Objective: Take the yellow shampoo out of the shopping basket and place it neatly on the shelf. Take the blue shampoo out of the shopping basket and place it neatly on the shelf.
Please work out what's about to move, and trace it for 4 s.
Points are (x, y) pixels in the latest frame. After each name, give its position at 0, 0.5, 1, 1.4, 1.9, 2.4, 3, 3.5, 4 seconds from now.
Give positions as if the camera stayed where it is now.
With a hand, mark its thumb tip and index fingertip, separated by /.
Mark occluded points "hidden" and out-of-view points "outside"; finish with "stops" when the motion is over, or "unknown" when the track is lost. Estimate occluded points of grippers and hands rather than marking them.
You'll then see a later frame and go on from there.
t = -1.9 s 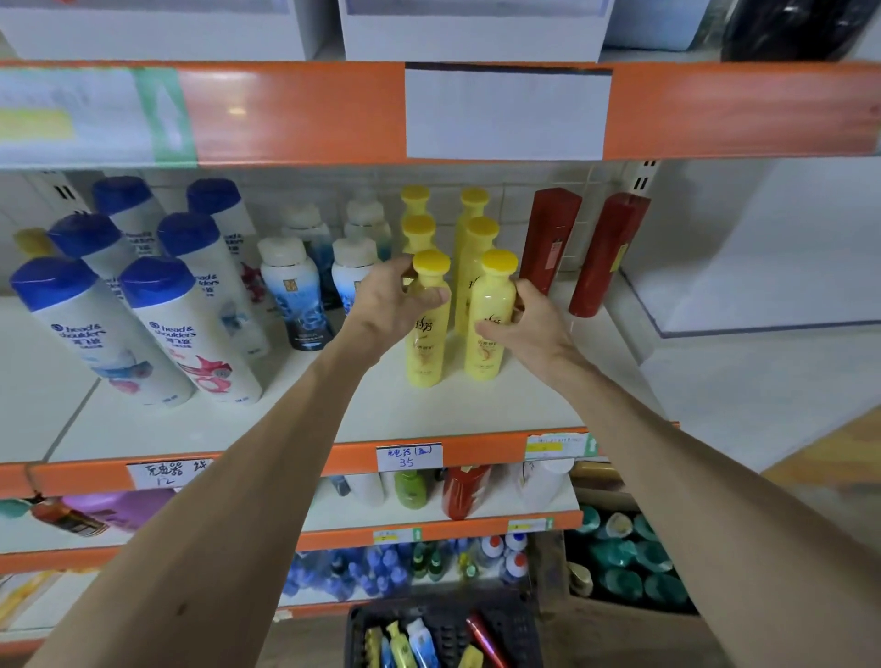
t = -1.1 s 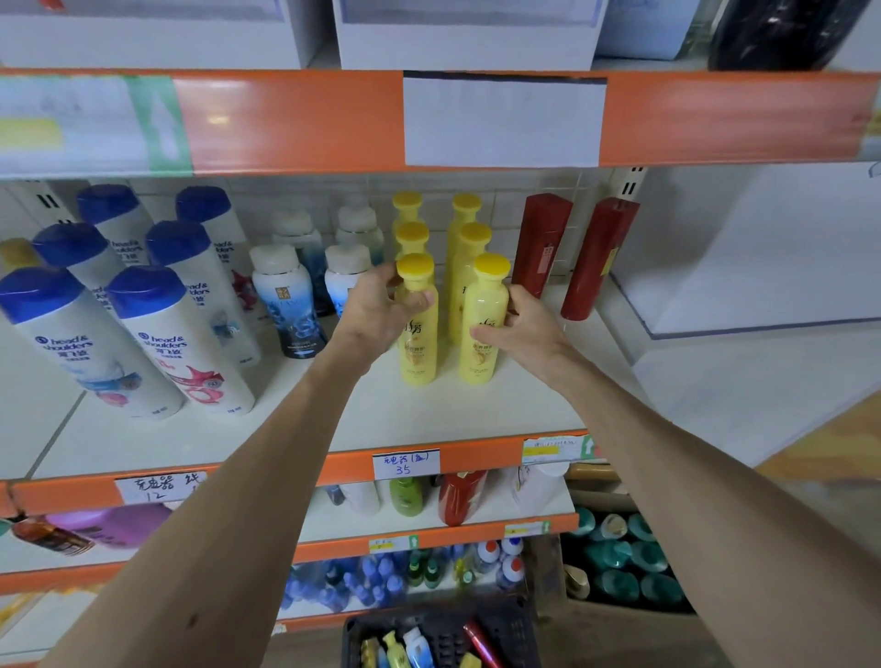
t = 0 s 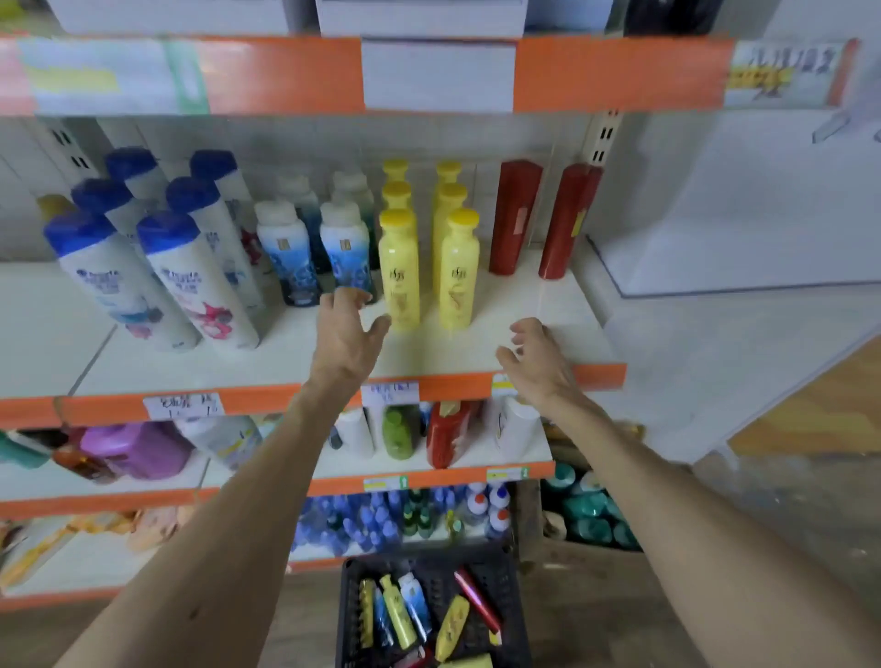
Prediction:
left hand: (386, 314)/(365, 297) (409, 423)/(404, 381) (434, 474)/(423, 412) (421, 546)/(422, 503) (422, 633)/(418, 597) (410, 595)/(411, 578) (404, 609)/(407, 590) (396, 604)/(380, 592) (398, 600)/(393, 598)
right hand: (502, 349)/(513, 330) (504, 407)/(496, 382) (450, 443)/(469, 389) (455, 516)/(462, 476) (461, 614)/(459, 587) (468, 583)/(459, 562) (465, 591)/(455, 572) (452, 599)/(443, 580) (420, 612)/(427, 604)

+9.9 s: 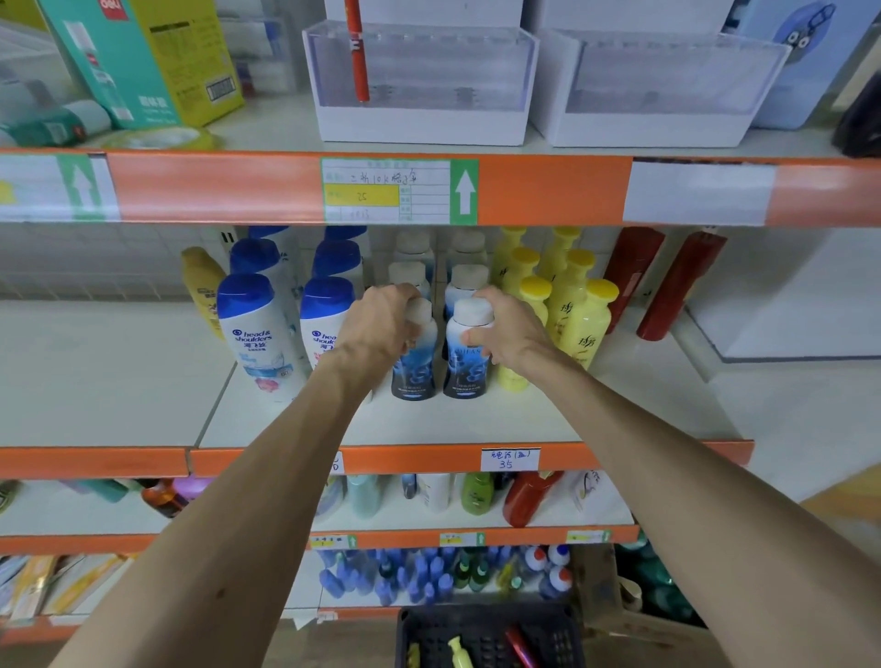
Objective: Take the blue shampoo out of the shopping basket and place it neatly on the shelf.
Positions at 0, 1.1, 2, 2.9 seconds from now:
left hand: (414, 327)/(415, 301) (423, 315)/(418, 277) outside/(705, 536) outside/(533, 624)
right hand: (463, 338)/(472, 300) (494, 303)/(505, 285) outside (654, 663)/(649, 608)

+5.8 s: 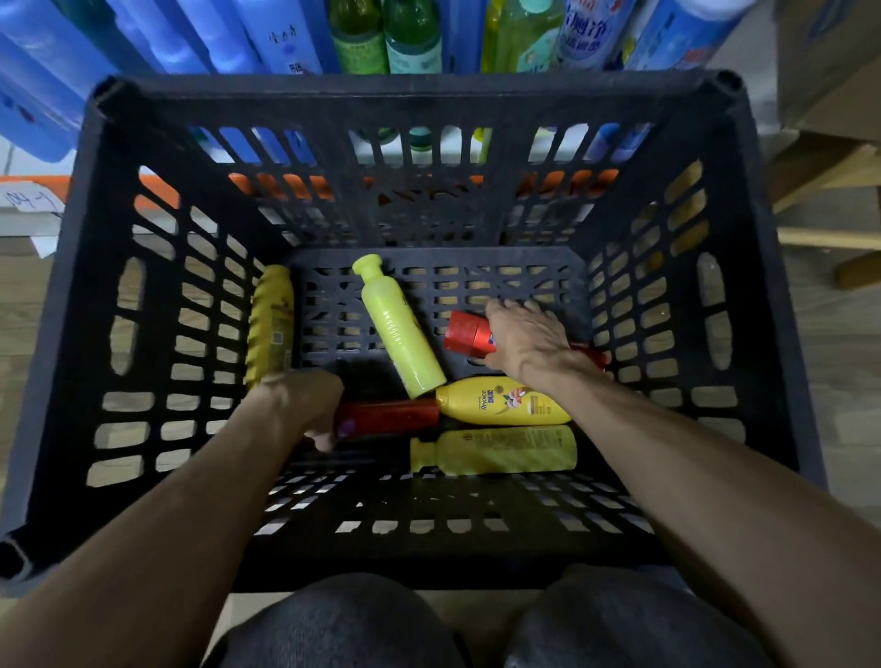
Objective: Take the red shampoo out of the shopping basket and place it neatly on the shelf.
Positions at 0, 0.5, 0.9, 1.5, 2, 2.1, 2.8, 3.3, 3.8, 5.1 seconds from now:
red shampoo bottle: (374, 419) (405, 341) outside hidden hidden hidden hidden hidden hidden hidden
red shampoo bottle: (516, 346) (496, 287) hidden hidden hidden hidden hidden hidden hidden hidden
left hand: (323, 456)/(328, 411) (397, 355)/(378, 315) unknown
right hand: (486, 359)/(495, 314) (465, 287)/(505, 244) outside unknown

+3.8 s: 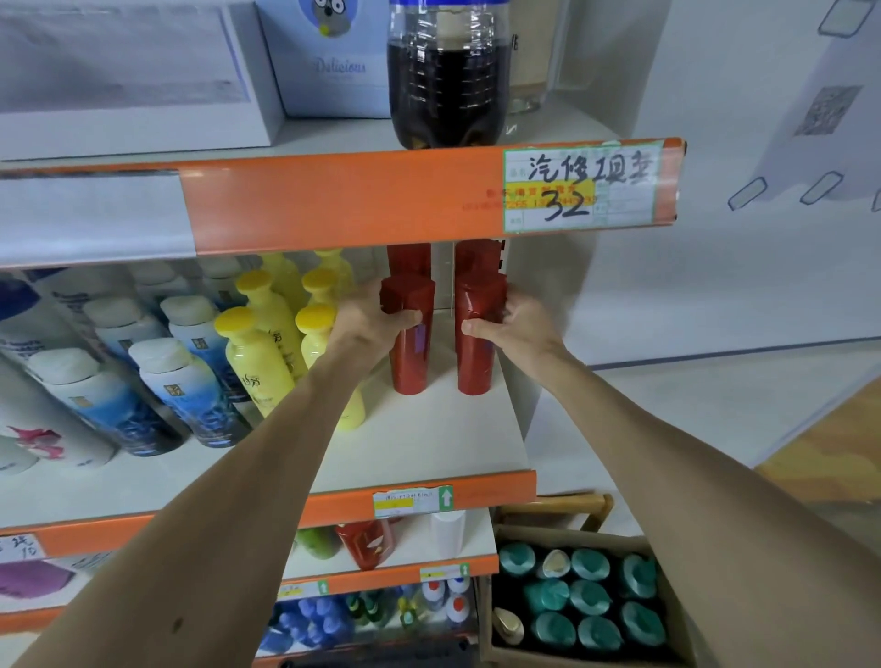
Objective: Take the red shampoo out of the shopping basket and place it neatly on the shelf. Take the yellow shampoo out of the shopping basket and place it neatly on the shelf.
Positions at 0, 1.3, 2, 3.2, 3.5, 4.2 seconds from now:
red shampoo bottle: (478, 333) (480, 336) (478, 333) (464, 355) stops
left hand: (419, 312)/(407, 290) (410, 296)/(381, 254) (386, 298)/(370, 263) outside/(217, 585) outside outside
right hand: (460, 328)/(470, 305) (508, 294)/(512, 290) (467, 305)/(473, 265) (366, 589)/(397, 527) outside outside

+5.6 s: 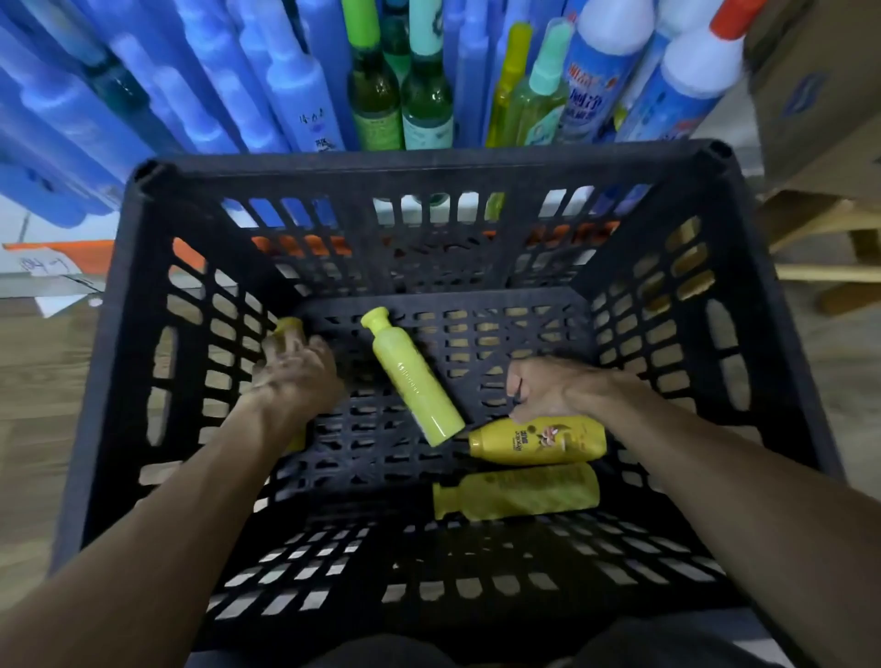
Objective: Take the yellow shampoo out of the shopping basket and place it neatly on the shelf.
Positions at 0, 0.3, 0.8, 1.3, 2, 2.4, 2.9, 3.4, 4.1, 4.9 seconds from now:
golden yellow oval shampoo bottle: (290, 379) (340, 378) (366, 375) (355, 369) hidden hidden hidden hidden hidden hidden
golden yellow oval shampoo bottle: (538, 439) (533, 447) (533, 443) (520, 422) hidden hidden hidden hidden hidden hidden
left hand: (338, 377)/(315, 351) (342, 381)/(296, 354) (388, 382)/(354, 382) (386, 379)/(343, 370) unknown
right hand: (513, 417)/(512, 394) (515, 459)/(516, 427) (513, 459)/(513, 432) (509, 434)/(496, 393) unknown

